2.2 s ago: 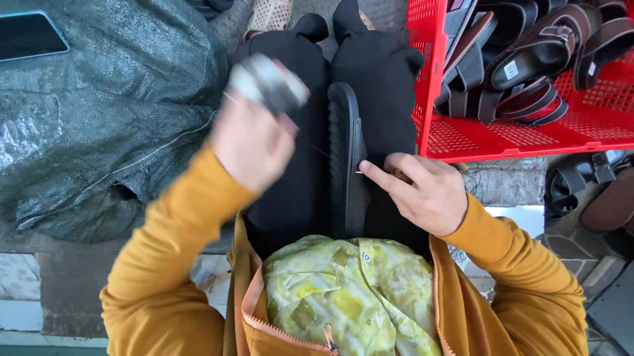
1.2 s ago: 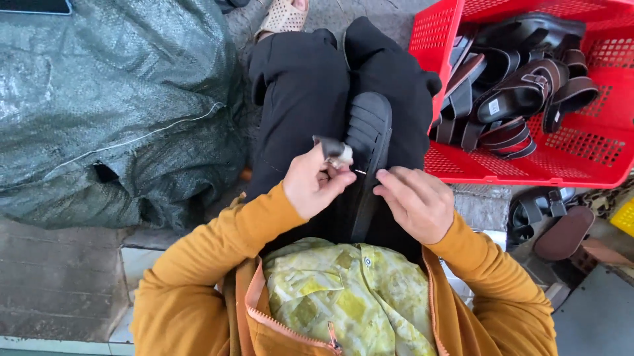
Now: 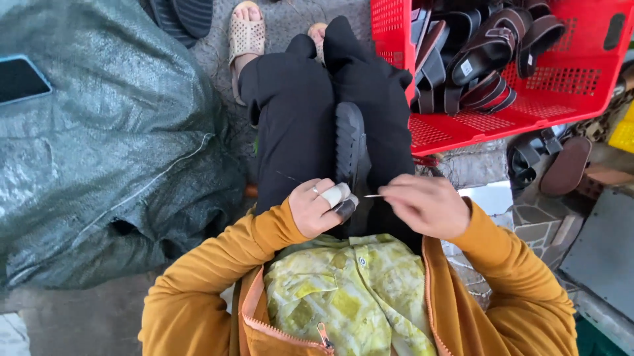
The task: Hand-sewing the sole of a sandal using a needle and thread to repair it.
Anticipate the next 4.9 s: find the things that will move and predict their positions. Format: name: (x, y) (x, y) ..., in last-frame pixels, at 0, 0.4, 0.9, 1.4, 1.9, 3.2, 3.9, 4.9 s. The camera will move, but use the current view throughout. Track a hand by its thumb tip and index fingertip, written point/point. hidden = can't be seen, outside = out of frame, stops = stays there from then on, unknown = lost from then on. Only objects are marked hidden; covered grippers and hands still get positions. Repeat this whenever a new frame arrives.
black rubber sandal: (352, 163) (359, 162) (362, 154) (360, 159) (360, 159) (360, 152) stops
sewing awl: (384, 196) (408, 173) (405, 135) (395, 162) (376, 162) (419, 163) (410, 163) (397, 149)
black sewing thread: (287, 177) (384, 178) (342, 126) (286, 151) (288, 157) (307, 167) (406, 123) (279, 119)
left hand: (358, 204)/(346, 208) (363, 189)/(341, 177) (305, 49)/(310, 68) (371, 178)/(356, 140) (373, 172)/(355, 142) (377, 185)/(365, 187) (357, 176)/(348, 174) (371, 161)/(357, 133)
right hand: (409, 197)/(400, 191) (419, 178)/(408, 148) (405, 155)/(404, 137) (400, 167)/(375, 159) (382, 166)/(373, 160) (447, 166)/(440, 157) (408, 176)/(400, 146) (400, 155)/(379, 143)

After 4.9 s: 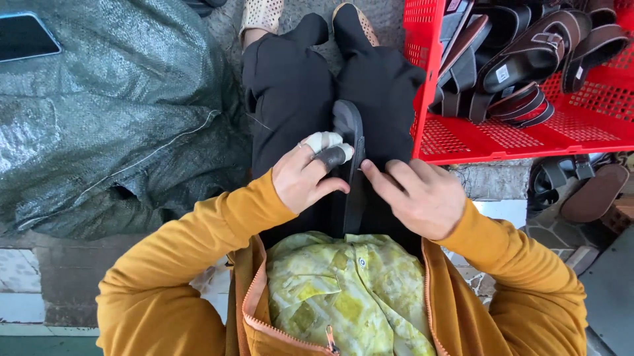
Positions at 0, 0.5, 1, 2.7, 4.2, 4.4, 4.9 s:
sewing awl: (384, 173) (371, 172) (392, 180) (508, 194) (375, 167) (376, 169) (404, 196)
black sewing thread: (261, 124) (337, 170) (278, 167) (417, 195) hidden hidden (279, 160)
left hand: (354, 181)/(343, 150) (337, 187)/(341, 177) (361, 191)/(361, 190) (351, 197)/(326, 162) (357, 180)/(342, 151) (343, 208)/(344, 194) (358, 175)/(382, 169)
right hand: (388, 179)/(367, 163) (371, 179)/(370, 164) (400, 188)/(385, 179) (487, 199)/(550, 208) (376, 170)/(370, 161) (374, 178)/(373, 159) (428, 181)/(398, 179)

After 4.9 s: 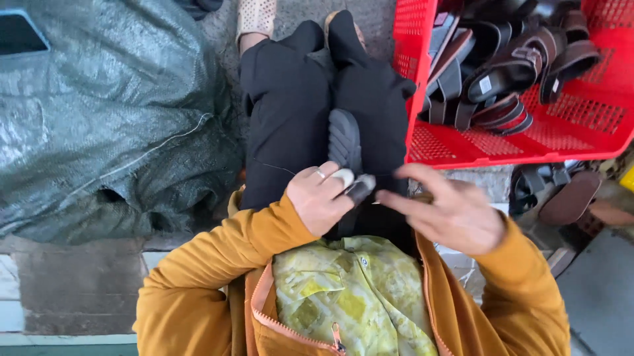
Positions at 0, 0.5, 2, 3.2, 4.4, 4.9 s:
sewing awl: (394, 203) (455, 187) (366, 166) (403, 174) (380, 157) (366, 159)
black sewing thread: (275, 167) hidden hidden hidden (266, 125) hidden
left hand: (351, 182)/(375, 177) (355, 201)/(339, 173) (345, 189)/(328, 187) (354, 186)/(327, 156) (351, 171)/(341, 133) (341, 193)/(346, 183)
right hand: (417, 189)/(389, 186) (471, 187)/(491, 158) (368, 174)/(365, 160) (386, 191)/(402, 178) (393, 159)/(365, 147) (366, 165)/(362, 147)

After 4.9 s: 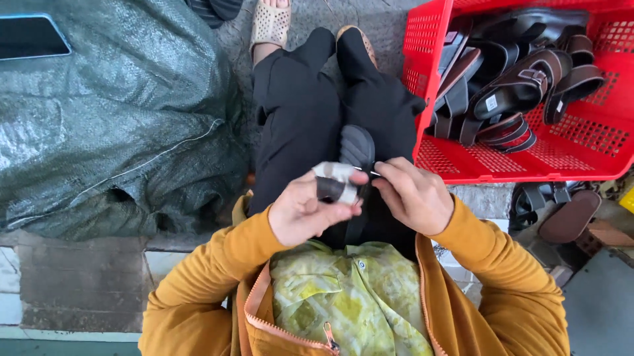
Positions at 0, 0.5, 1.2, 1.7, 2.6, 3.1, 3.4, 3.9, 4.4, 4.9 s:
black rubber sandal: (358, 178) (365, 182) (341, 197) (352, 186) (358, 178) (360, 181) (362, 180) (362, 180) (359, 177) (354, 175)
sewing awl: (377, 175) (415, 183) (369, 186) (369, 174) (394, 196) (411, 187) (422, 195) (405, 160) (376, 161) (376, 164)
black sewing thread: hidden hidden hidden hidden (287, 170) hidden hidden hidden (281, 122) (335, 140)
left hand: (354, 208)/(359, 199) (381, 193)/(367, 141) (350, 206)/(340, 160) (355, 189)/(345, 154) (369, 191)/(372, 186) (362, 197)/(337, 163) (366, 115)/(379, 144) (343, 137)/(346, 106) (366, 179)/(359, 143) (342, 184)/(349, 172)
right hand: (377, 181)/(375, 164) (432, 185)/(412, 169) (381, 192)/(353, 178) (373, 181)/(363, 167) (407, 201)/(393, 192) (391, 202)/(386, 179) (395, 187)/(386, 180) (410, 162)/(380, 152) (393, 172)/(368, 159) (386, 172)/(375, 158)

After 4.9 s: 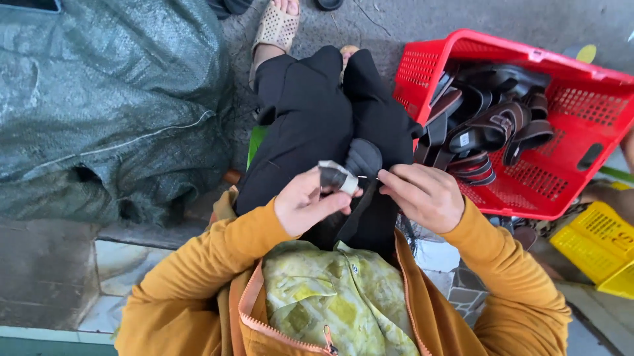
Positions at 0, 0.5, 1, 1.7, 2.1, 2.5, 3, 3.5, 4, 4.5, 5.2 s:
black rubber sandal: (361, 188) (360, 180) (363, 187) (358, 193) (358, 193) (359, 195) (361, 195) (364, 190) (364, 203) (366, 207) (359, 199)
sewing awl: (379, 180) (415, 176) (453, 221) (399, 223) (395, 183) (404, 197) (397, 195) (382, 183) (380, 189) (405, 202) (402, 219)
black sewing thread: (346, 152) (394, 176) (298, 172) (305, 159) (310, 150) (314, 142) (304, 154) (300, 152) hidden hidden hidden
left hand: (348, 195)/(355, 185) (384, 190)/(383, 166) (366, 204)/(365, 202) (383, 184)/(401, 191) (346, 44)/(337, 68) (373, 201)/(379, 162) (370, 202)/(376, 158) (374, 202)/(372, 158) (336, 182)/(337, 171) (369, 196)/(365, 184) (354, 201)/(362, 180)
right hand: (387, 188)/(381, 174) (436, 190)/(403, 175) (457, 217)/(451, 215) (402, 209)/(393, 206) (390, 185)/(385, 172) (403, 204)/(386, 188) (402, 203)/(383, 185) (381, 190)/(379, 178) (380, 198)/(382, 184) (396, 210)/(391, 190) (380, 237)/(395, 212)

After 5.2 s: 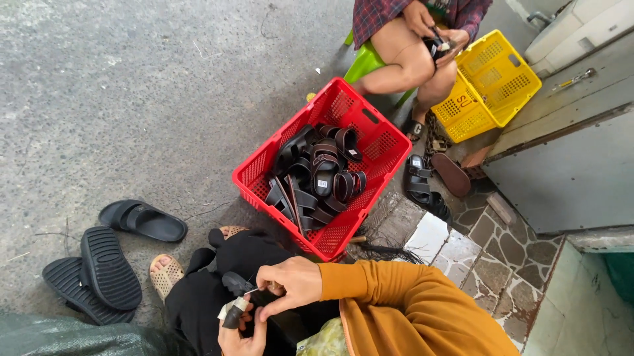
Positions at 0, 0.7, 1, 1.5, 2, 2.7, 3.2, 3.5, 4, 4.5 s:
black rubber sandal: (260, 305) (263, 308) (263, 308) (263, 308) (263, 308) (263, 308) (261, 304) (263, 291) stops
sewing awl: (267, 287) (265, 279) (265, 301) (255, 290) (282, 299) (278, 288) (262, 289) hidden hidden hidden
small thread cutter: (359, 239) (359, 239) (359, 239) (359, 239) (359, 239) (359, 239) (359, 239) (349, 248) (332, 264) (334, 239)
left hand: (261, 309)/(247, 295) (250, 311)/(243, 300) (249, 309)/(242, 300) (249, 309)/(243, 301) (218, 319)/(207, 314) (211, 328)/(230, 331) (246, 309)/(222, 322) (168, 318)/(161, 312) (263, 273)/(256, 273) (257, 276)/(249, 275)
right hand: (263, 312)/(264, 288) (272, 281)/(270, 282) (265, 313)/(271, 311) (259, 280)/(243, 278) (283, 301)/(280, 305) (280, 290)/(264, 286) (261, 286)/(249, 290) (305, 223)/(300, 214) (338, 263)/(334, 251) (345, 242)/(342, 240)

